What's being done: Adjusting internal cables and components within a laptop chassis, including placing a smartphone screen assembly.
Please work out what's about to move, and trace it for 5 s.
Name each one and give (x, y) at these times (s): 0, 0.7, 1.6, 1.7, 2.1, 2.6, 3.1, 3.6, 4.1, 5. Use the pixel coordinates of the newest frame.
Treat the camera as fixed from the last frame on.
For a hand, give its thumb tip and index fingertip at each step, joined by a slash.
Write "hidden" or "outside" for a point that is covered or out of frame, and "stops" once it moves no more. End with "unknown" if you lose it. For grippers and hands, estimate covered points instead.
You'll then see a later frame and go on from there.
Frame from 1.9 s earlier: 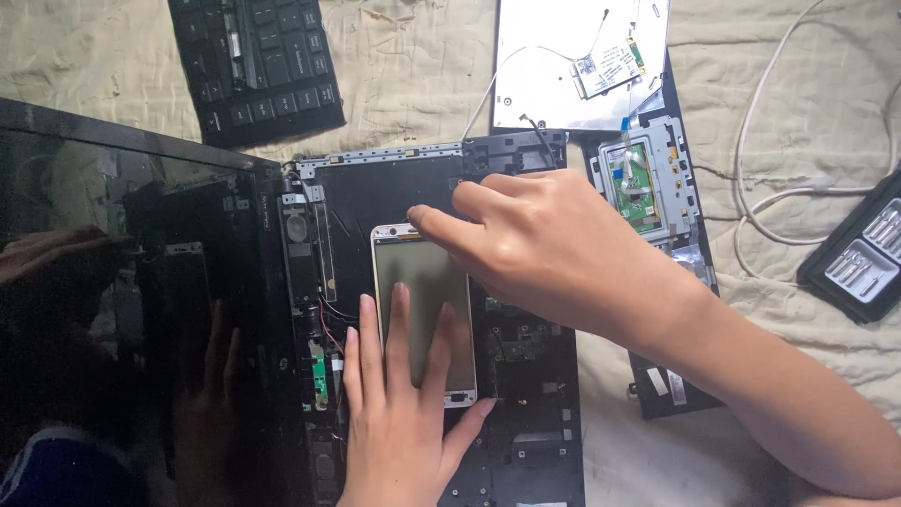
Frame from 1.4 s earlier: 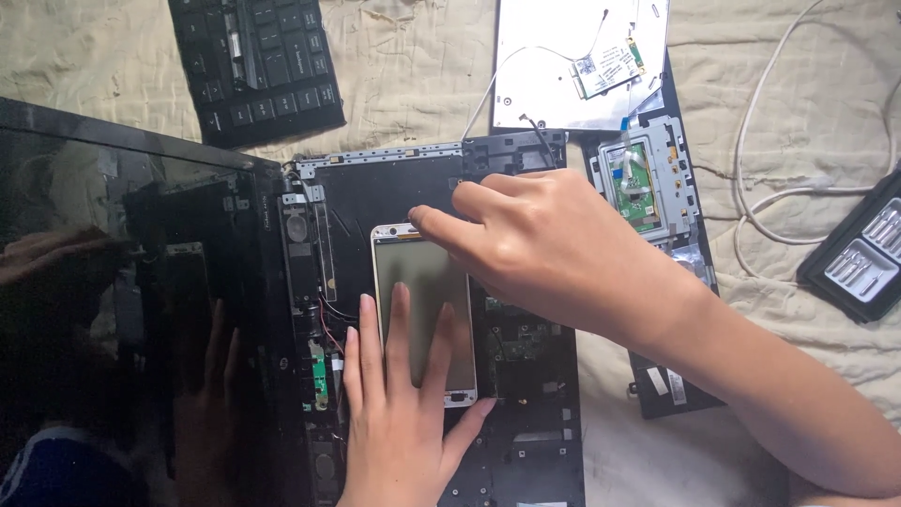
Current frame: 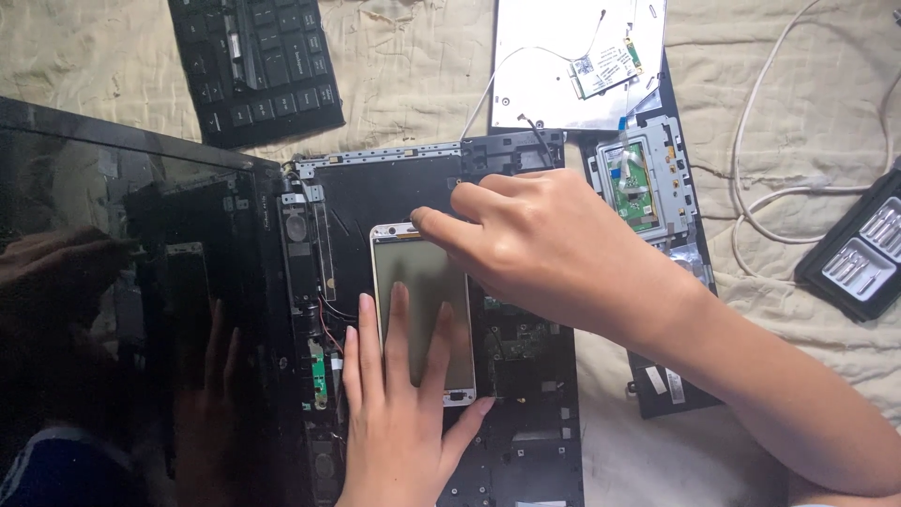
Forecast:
right hand: (467, 243)/(431, 210) (464, 243)/(429, 211) (472, 242)/(433, 210) (472, 242)/(433, 210) (472, 241)/(434, 212) (467, 238)/(433, 207) (460, 240)/(413, 194) (460, 240)/(395, 190) (465, 242)/(398, 185) (450, 219)/(437, 201)

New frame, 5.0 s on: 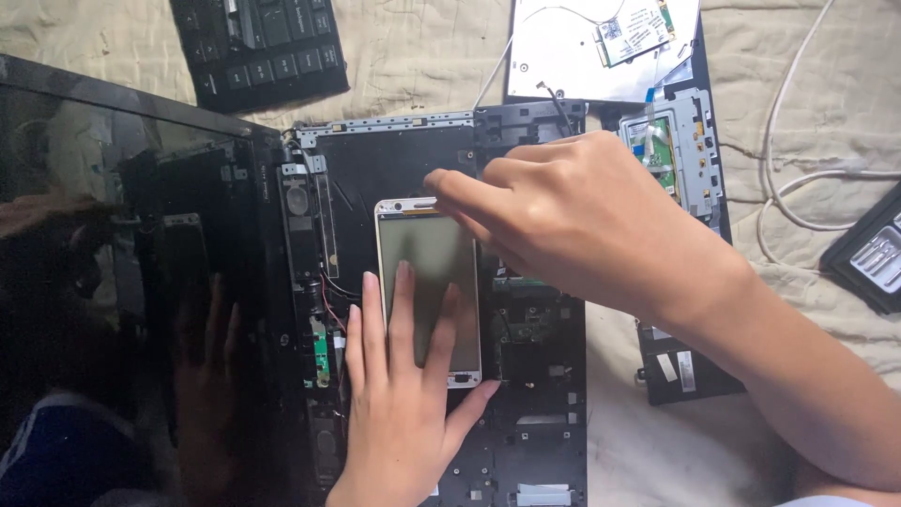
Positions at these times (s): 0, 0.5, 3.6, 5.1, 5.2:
silver precision screwdriver: hidden hidden (673, 63) (648, 113) (644, 119)
left hand: (497, 383)/(454, 291) (498, 381)/(455, 287) (473, 392)/(455, 345) (517, 426)/(450, 349) (521, 428)/(453, 347)
right hand: (465, 196)/(452, 176) (474, 212)/(430, 167) (843, 81)/(825, 99) (606, 138)/(627, 135) (605, 147)/(629, 149)

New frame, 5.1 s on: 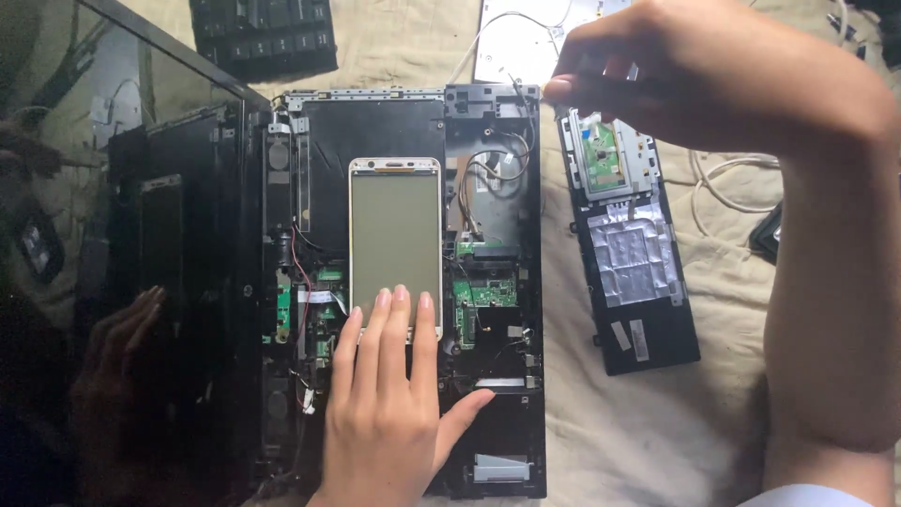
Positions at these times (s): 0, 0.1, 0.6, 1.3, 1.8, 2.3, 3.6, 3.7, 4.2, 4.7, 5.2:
silver precision screwdriver: (598, 79) (595, 82) (546, 84) (471, 150) (457, 162) hidden hidden hidden hidden hidden hidden
left hand: (488, 388)/(425, 301) (492, 388)/(428, 296) (498, 385)/(445, 282) (493, 389)/(470, 296) (477, 406)/(454, 305) (465, 412)/(448, 318) (461, 413)/(446, 318) (461, 413)/(445, 318) (459, 415)/(445, 319) (462, 417)/(448, 321) (461, 410)/(449, 325)
right hand: (564, 98)/(584, 102) (563, 104)/(586, 112) (514, 120)/(534, 102) (464, 156)/(459, 145) (465, 166)/(453, 150) (456, 160)/(378, 98) (437, 178)/(375, 134) (432, 185)/(371, 131) (431, 168)/(396, 135) (436, 177)/(396, 134) (432, 165)/(404, 123)

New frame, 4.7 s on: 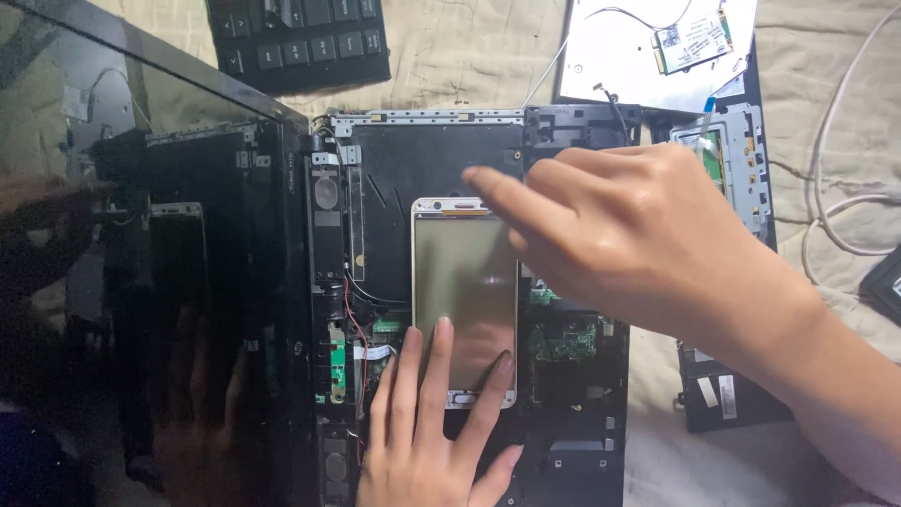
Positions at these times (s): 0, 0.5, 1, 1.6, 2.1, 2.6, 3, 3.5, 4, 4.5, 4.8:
silver precision screwdriver: hidden hidden hidden hidden hidden hidden hidden (640, 184) (803, 386) (808, 396) (818, 398)
left hand: (519, 453)/(513, 361) (518, 447)/(512, 363) (518, 447)/(510, 359) (517, 446)/(511, 358) (514, 448)/(509, 358) (511, 447)/(502, 363) (511, 448)/(505, 359) (505, 444)/(506, 360) (518, 439)/(512, 362) (525, 363)/(465, 289) (526, 348)/(445, 282)
right hand: (525, 216)/(486, 169) (523, 203)/(498, 156) (534, 188)/(507, 163) (524, 180)/(518, 159) (531, 212)/(467, 112) (514, 198)/(483, 134) (530, 194)/(489, 145) (639, 187)/(623, 137) (837, 333)/(827, 310) (838, 340)/(821, 320) (835, 340)/(816, 323)

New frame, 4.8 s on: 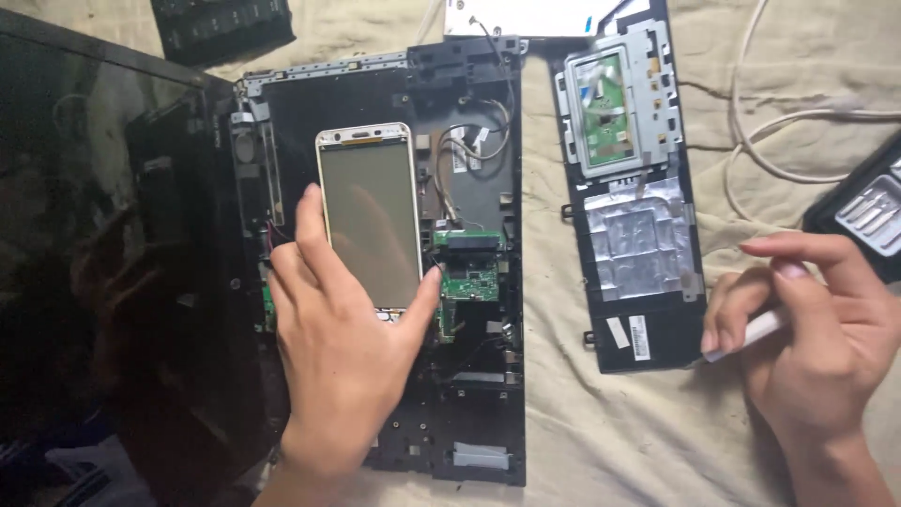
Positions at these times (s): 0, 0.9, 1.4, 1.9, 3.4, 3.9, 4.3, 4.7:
white-framed smartphone: (370, 225) (421, 242) (614, 330) (657, 311) (632, 310) stops
left hand: (429, 274)/(312, 201) (450, 303)/(356, 205) (621, 395)/(572, 307) (619, 413)/(635, 340) (412, 371)/(386, 286) (413, 372)/(389, 283) (418, 370)/(402, 287) (416, 369)/(401, 288)
right hand: (783, 265)/(755, 245) (771, 270)/(746, 250) (780, 278)/(756, 253) (796, 284)/(771, 262) (593, 242)/(563, 193) (371, 276)/(418, 256) (403, 245)/(416, 224) (436, 253)/(440, 239)

